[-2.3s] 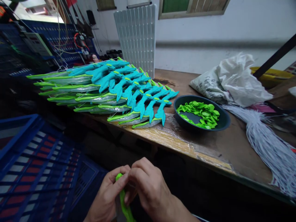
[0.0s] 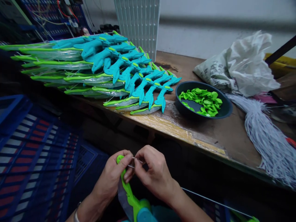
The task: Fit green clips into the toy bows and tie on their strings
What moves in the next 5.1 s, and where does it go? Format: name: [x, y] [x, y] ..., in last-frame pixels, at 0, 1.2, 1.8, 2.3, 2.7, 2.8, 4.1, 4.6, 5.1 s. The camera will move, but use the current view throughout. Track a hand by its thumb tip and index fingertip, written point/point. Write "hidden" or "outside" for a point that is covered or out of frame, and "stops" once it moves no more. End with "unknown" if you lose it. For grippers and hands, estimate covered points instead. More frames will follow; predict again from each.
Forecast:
teal and green toy bow: [150, 216] [168, 216] [152, 203] [164, 165] [161, 171] [166, 168] [133, 201] [191, 88] [146, 76]
white bowstring: [194, 193] [198, 193] [189, 182] [170, 140] [182, 146] [181, 142] [154, 179] hidden hidden
left hand: [133, 154]/[132, 164] [134, 154]/[132, 162] [126, 141]/[124, 149] [107, 100]/[104, 102] [125, 103]/[124, 107] [125, 103]/[124, 107] [138, 142]/[136, 150] [82, 70]/[81, 74] [93, 71]/[95, 74]
right hand: [138, 159]/[137, 162] [143, 157]/[141, 160] [146, 169]/[142, 154] [141, 173]/[147, 149] unknown

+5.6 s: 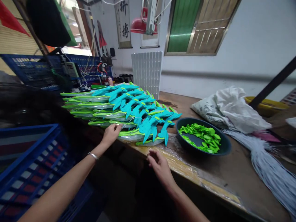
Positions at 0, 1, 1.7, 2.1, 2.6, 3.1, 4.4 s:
teal and green toy bow: [155, 116] [132, 165] [148, 204] [152, 210] [161, 216] outside [164, 148]
left hand: [123, 126]/[120, 130] [128, 144]/[128, 137] [144, 173]/[142, 166] [141, 170]/[137, 168] [139, 172]/[134, 165] [140, 80]/[139, 87] [128, 208]/[136, 186]
right hand: [148, 156]/[148, 153] [126, 212]/[128, 193] [168, 158]/[164, 147] [171, 161]/[166, 147] [187, 162]/[181, 150] [166, 169]/[164, 147] [188, 119]/[182, 123]

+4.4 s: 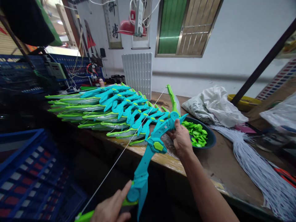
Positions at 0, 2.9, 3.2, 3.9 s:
teal and green toy bow: [155, 145] [140, 205] [139, 210] outside
white bowstring: [124, 150] outside hidden hidden
left hand: [122, 207]/[129, 184] [143, 169]/[147, 147] unknown
right hand: [176, 117]/[171, 121] [171, 178]/[161, 161] [145, 191]/[151, 181] [166, 219]/[164, 186]

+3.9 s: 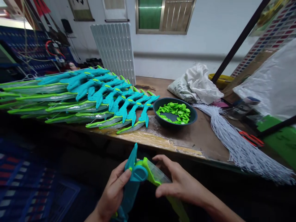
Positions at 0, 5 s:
teal and green toy bow: [126, 204] [117, 93]
left hand: [130, 167]/[136, 159] [134, 153]/[135, 157]
right hand: [152, 191]/[150, 164] [167, 110]/[169, 108]

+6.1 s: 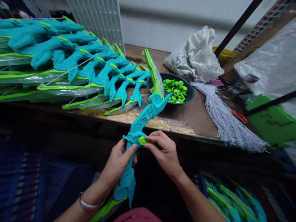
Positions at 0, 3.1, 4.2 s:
teal and green toy bow: [134, 140] hidden [96, 143]
green hexagonal clip: [143, 141] [82, 148] [97, 145]
right hand: [146, 143]/[143, 139] [93, 150]/[90, 144] [111, 146]/[94, 142]

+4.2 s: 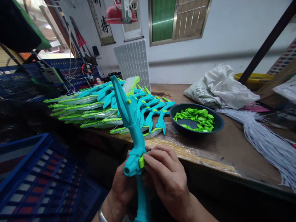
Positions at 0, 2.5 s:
teal and green toy bow: [136, 162] [166, 196]
green hexagonal clip: [142, 162] [166, 196]
left hand: [139, 152]/[143, 159] [166, 202]/[169, 196]
right hand: [149, 164]/[141, 158] [269, 163]/[267, 161]

